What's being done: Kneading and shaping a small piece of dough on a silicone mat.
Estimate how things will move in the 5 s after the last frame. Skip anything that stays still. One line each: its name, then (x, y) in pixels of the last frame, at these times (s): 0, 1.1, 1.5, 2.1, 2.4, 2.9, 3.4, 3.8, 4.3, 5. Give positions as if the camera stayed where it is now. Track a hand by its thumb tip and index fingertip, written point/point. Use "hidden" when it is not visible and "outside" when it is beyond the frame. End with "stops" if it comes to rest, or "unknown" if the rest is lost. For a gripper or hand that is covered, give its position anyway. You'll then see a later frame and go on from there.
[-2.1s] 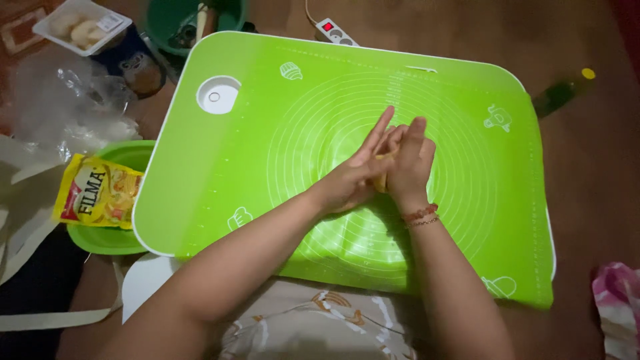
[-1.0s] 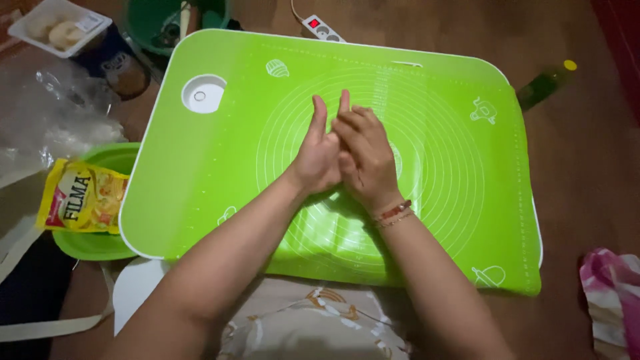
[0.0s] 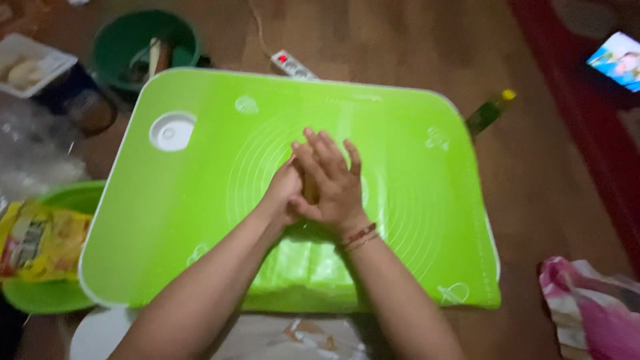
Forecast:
yellow dough piece: (310, 186) (328, 168) (311, 157) (331, 185) (348, 190) (329, 170) (333, 182) (330, 181) (349, 161) (313, 167)
left hand: (302, 143)/(324, 140) (330, 152)/(323, 120) (327, 152)/(335, 156) (310, 145)/(355, 150) (326, 150)/(364, 154) (352, 170)/(343, 155) (325, 143)/(343, 158) (303, 132)/(354, 157) (362, 171)/(345, 136) (306, 137)/(313, 144)
right hand: (290, 192)/(301, 142) (351, 168)/(352, 133) (293, 206)/(312, 140) (331, 171)/(331, 166) (380, 150)/(361, 176) (374, 162)/(337, 129) (342, 183)/(330, 136) (332, 167)/(328, 166) (385, 139)/(344, 143) (388, 140)/(365, 146)

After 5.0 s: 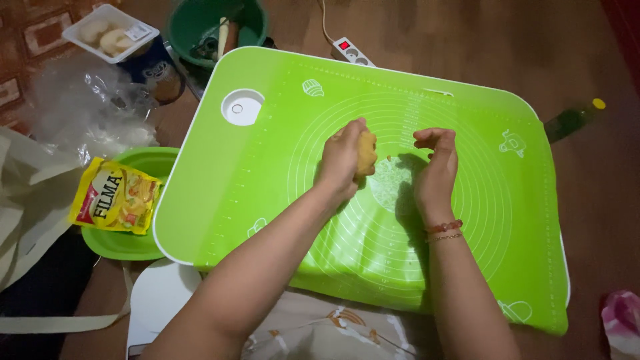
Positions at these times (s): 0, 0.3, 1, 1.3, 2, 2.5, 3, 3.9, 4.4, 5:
yellow dough piece: (365, 154) (381, 129) (405, 151) (387, 168) (378, 148) (387, 163) (385, 162) (380, 160) (386, 160) (392, 160)
left hand: (362, 122)/(368, 130) (387, 130)/(373, 124) (403, 163)/(391, 125) (381, 139)/(404, 139) (387, 139)/(403, 142) (370, 133)/(417, 152) (395, 148)/(420, 163) (363, 130)/(406, 137) (371, 135)/(413, 177) (390, 140)/(401, 151)
right hand: (453, 133)/(423, 138) (466, 133)/(438, 138) (409, 148)/(405, 125) (381, 174)/(392, 131) (366, 188)/(389, 127) (388, 166)/(386, 147) (406, 149)/(397, 162) (381, 171)/(377, 136) (398, 154)/(397, 172) (382, 189)/(405, 128)

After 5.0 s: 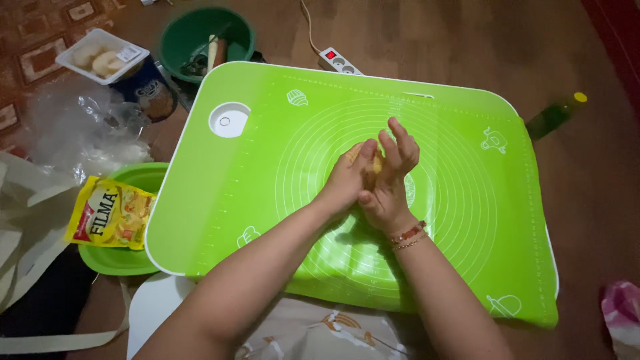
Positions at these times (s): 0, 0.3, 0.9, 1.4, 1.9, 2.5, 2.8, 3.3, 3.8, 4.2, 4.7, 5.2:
yellow dough piece: (375, 164) (362, 175) (376, 174) (364, 175) (361, 166) (377, 167) (363, 167) (363, 171) (376, 169) (365, 176) (361, 169) (391, 179)
left hand: (373, 144)/(386, 155) (340, 136)/(388, 144) (371, 148)/(370, 127) (362, 140)/(378, 153) (330, 136)/(359, 135) (381, 157)/(397, 155) (367, 140)/(373, 162) (333, 133)/(372, 135) (382, 157)/(395, 146) (362, 140)/(371, 166) (325, 131)/(387, 140) (357, 137)/(399, 152)
right hand: (364, 192)/(383, 132) (357, 186)/(357, 142) (374, 172)/(374, 161) (358, 194)/(367, 140) (365, 166)/(364, 161) (379, 177)/(401, 127) (384, 179)/(403, 127) (359, 174)/(360, 154) (388, 173)/(392, 141) (381, 182)/(392, 131) (352, 173)/(356, 148) (431, 140)/(402, 160)

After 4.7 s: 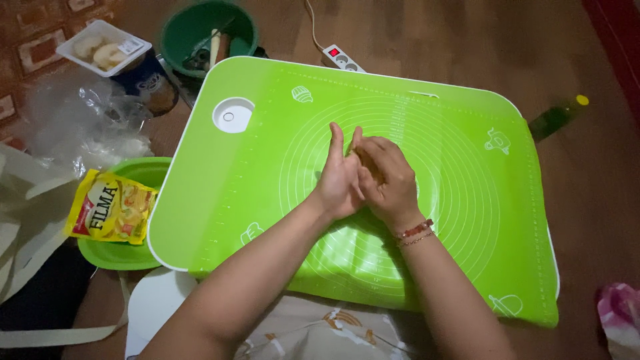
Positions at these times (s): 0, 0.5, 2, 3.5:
yellow dough piece: (364, 165) (393, 175) (397, 181) hidden
left hand: (329, 126)/(390, 137) (360, 132)/(402, 149) (387, 152)/(425, 147) (424, 164)/(434, 133)
right hand: (355, 168)/(359, 143) (435, 137)/(405, 156) (442, 142)/(402, 159) (477, 184)/(473, 169)

